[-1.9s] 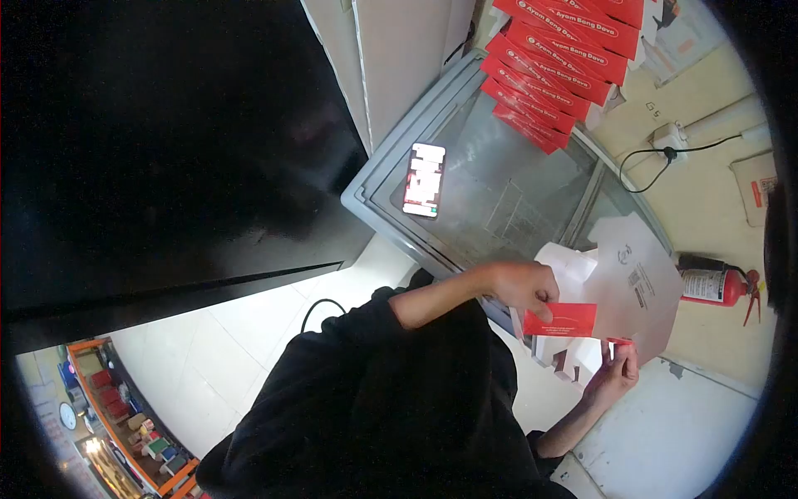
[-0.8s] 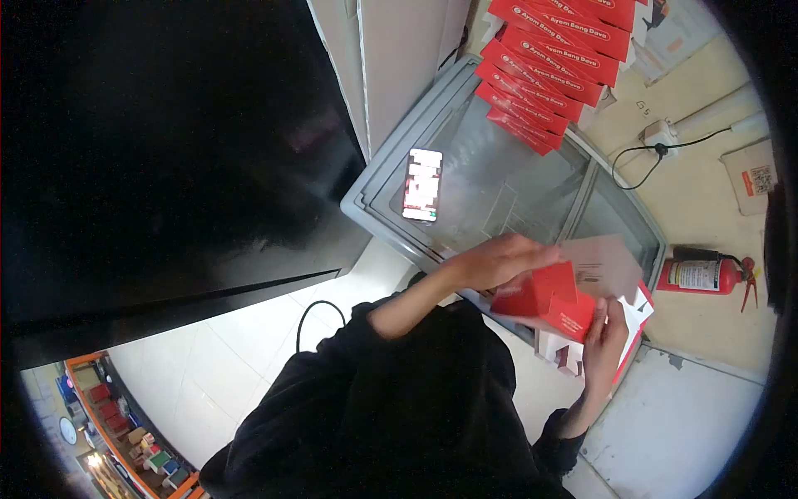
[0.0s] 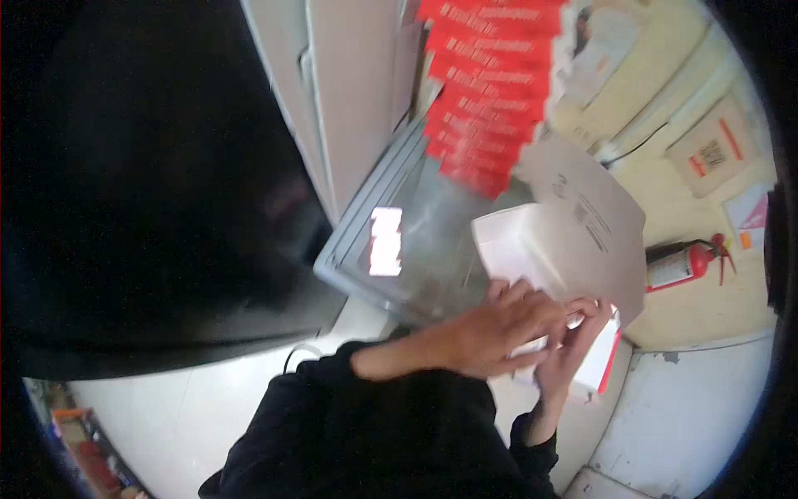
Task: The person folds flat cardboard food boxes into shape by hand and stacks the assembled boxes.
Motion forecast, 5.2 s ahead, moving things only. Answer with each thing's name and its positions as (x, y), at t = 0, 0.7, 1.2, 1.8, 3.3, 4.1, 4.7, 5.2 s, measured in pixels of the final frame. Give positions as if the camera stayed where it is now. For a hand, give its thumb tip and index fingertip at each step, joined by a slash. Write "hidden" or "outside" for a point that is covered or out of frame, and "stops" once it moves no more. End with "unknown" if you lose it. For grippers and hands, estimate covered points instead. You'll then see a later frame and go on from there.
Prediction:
red and white cardboard food box: (596, 356) (596, 356) (596, 356) (594, 336) (630, 380) (652, 382) (659, 379) (646, 403)
left hand: (538, 354)/(557, 315) (496, 233)/(494, 197) (436, 246)/(429, 221) (576, 393)/(583, 371) (567, 356)/(567, 348) (590, 383)/(610, 366) (637, 389)/(642, 363) (599, 396)/(596, 390)

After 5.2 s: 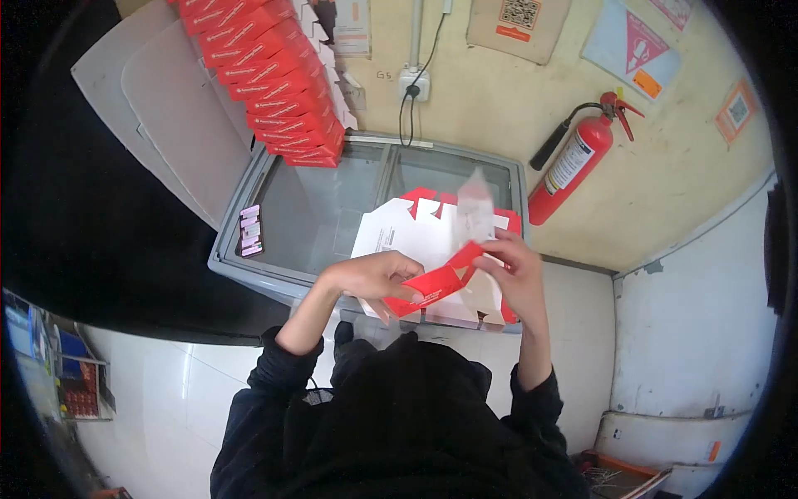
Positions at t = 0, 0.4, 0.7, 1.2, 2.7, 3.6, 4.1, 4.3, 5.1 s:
red and white cardboard food box: (443, 272) (450, 269) (451, 272) (450, 247) hidden hidden hidden hidden hidden
red and white cardboard food box: (405, 237) (405, 237) (405, 237) (405, 237) hidden (436, 248) (435, 243) (429, 243) (429, 233)
left hand: (420, 295)/(426, 292) (437, 288)/(437, 299) (449, 282)/(436, 287) (423, 257)/(429, 242) (275, 207)/(270, 183) (442, 302)/(439, 300) (455, 270)/(455, 271) (450, 271)/(452, 270) (409, 266)/(410, 257)
right hand: (478, 261)/(478, 244) (470, 277)/(478, 254) (471, 283)/(474, 263) (468, 266)/(472, 264) unknown

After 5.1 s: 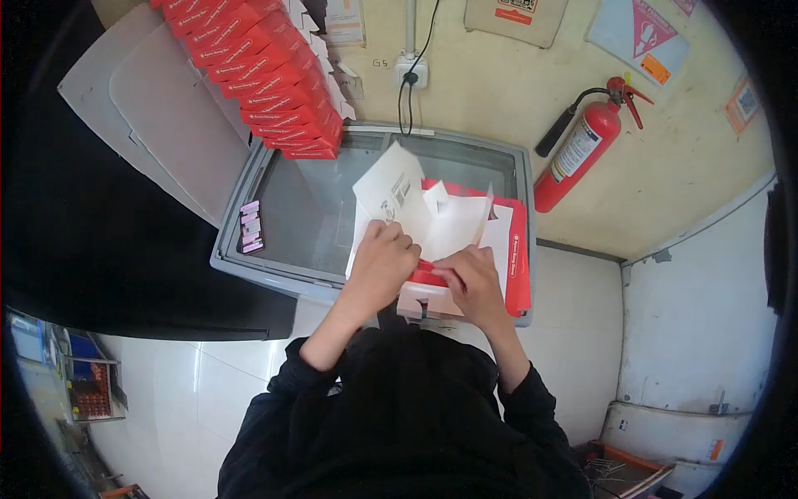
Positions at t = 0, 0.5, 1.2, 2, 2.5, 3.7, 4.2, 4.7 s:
red and white cardboard food box: (426, 231) (447, 224) (429, 271) (430, 259) (408, 236) (290, 163) stops
red and white cardboard food box: (494, 243) (494, 243) (494, 243) (494, 243) (494, 243) (434, 249) (436, 243) (426, 236)
left hand: (407, 264)/(408, 255) (432, 299)/(439, 263) (403, 299)/(413, 294) (418, 280)/(427, 279) (376, 256)/(383, 237) (455, 314)/(455, 291) (449, 272)/(447, 274) (435, 273)/(441, 265)
right hand: (441, 273)/(440, 266) (477, 257)/(474, 240) (461, 266)/(456, 254) (451, 274)/(455, 260) (420, 258)/(426, 256) (520, 277)/(522, 266) (507, 289)/(509, 278) (473, 277)/(476, 274)

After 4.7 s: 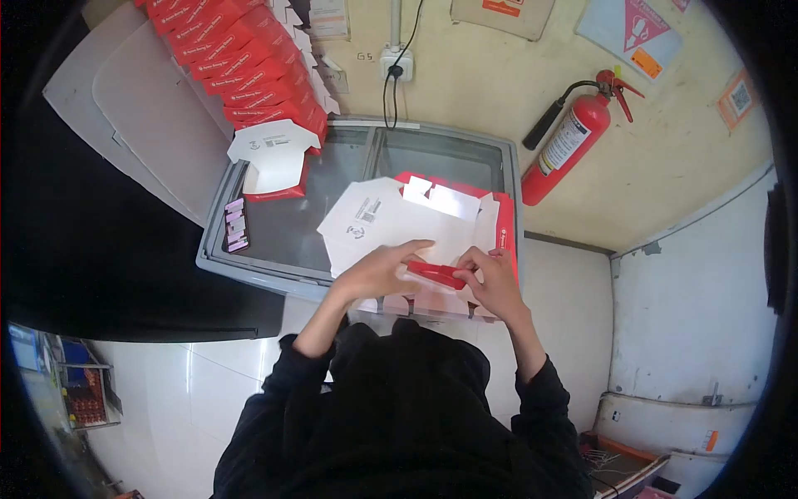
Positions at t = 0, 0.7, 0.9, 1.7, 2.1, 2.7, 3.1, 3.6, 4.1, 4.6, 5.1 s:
red and white cardboard food box: (411, 231) (431, 229) (429, 227) (436, 267) (442, 269) (435, 258) (406, 230) (266, 143) (272, 149) stops
red and white cardboard food box: (430, 304) (430, 304) (430, 304) (430, 304) (430, 304) (430, 304) (430, 304) (430, 304) (415, 242) (422, 238) (416, 245)
left hand: (420, 269)/(427, 260) (423, 284)/(433, 248) (418, 295)/(423, 270) (433, 282)/(434, 290) (437, 287)/(427, 288) (413, 285)/(423, 260) (415, 305)/(433, 261) (306, 154)/(291, 134) (438, 327)/(447, 299) (440, 267)/(442, 267) (432, 284)/(438, 267)
right hand: (460, 272)/(463, 269) (443, 272)/(446, 258) (469, 253)/(474, 240) (470, 272)/(461, 247) (468, 283)/(467, 265) (452, 276)/(458, 278) (441, 269)/(434, 262) (410, 257)/(423, 222) (527, 278)/(535, 263) (494, 302)/(497, 288) (465, 279)/(469, 275)

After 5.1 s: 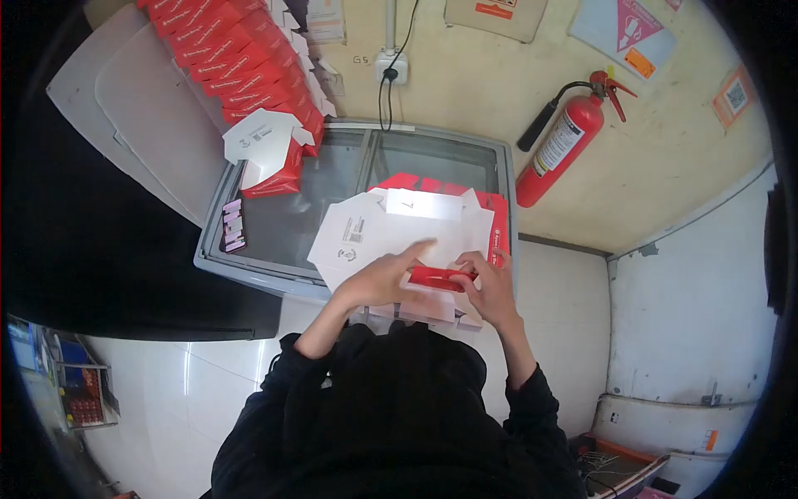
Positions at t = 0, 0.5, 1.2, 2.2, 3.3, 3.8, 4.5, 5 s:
red and white cardboard food box: (405, 241) (401, 225) (420, 201) (429, 266) (384, 227) (235, 136) (258, 146) (258, 146)
red and white cardboard food box: (430, 309) (430, 309) (430, 309) (430, 309) (430, 309) (411, 249) (409, 263) (408, 254)
left hand: (423, 281)/(429, 265) (387, 258)/(390, 227) (421, 288)/(417, 246) (408, 291)/(408, 296) (380, 287)/(391, 256) (271, 152)/(262, 135) (421, 325)/(421, 309) (428, 281)/(428, 281)
right hand: (457, 277)/(460, 273) (414, 273)/(414, 264) (434, 260)/(467, 231) (451, 277)/(459, 253) (407, 264)/(403, 252) (350, 251)/(351, 213) (494, 293)/(496, 279) (484, 319)/(487, 290)

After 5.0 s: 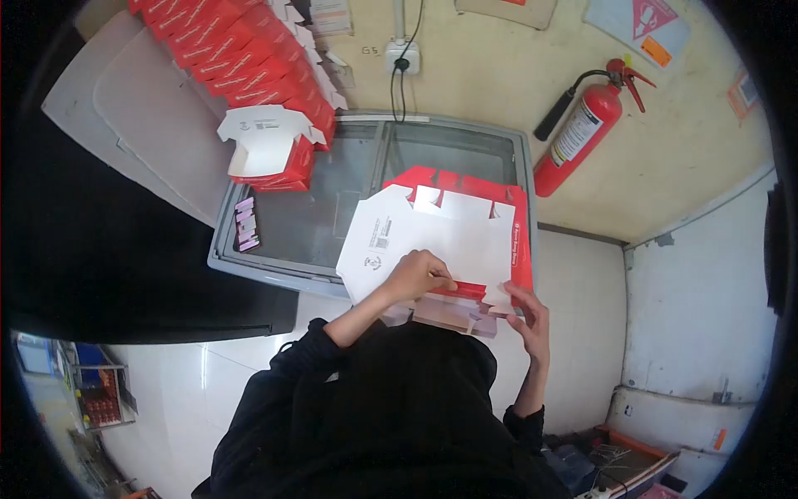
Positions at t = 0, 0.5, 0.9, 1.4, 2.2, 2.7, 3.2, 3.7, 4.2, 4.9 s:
red and white cardboard food box: (426, 249) (429, 246) (423, 244) (424, 227) (437, 221) (426, 271) (452, 253) (439, 252) (354, 205) (319, 124)
left hand: (448, 281)/(448, 280) (454, 263)/(454, 262) (425, 285)/(437, 262) (396, 264)/(409, 243) (428, 295)/(434, 272) (425, 298)/(428, 296) (437, 291)/(435, 292) (402, 255)/(420, 240) (346, 257)/(355, 222) (245, 172)/(249, 156)
right hand: (505, 319)/(508, 288) (493, 273)/(494, 259) (478, 282)/(480, 275) (449, 279)/(441, 270) (480, 257)/(480, 240) (449, 290)/(463, 249) (471, 273)/(480, 252) (464, 259)/(474, 257) (373, 232)/(380, 238) (357, 157)/(352, 145)

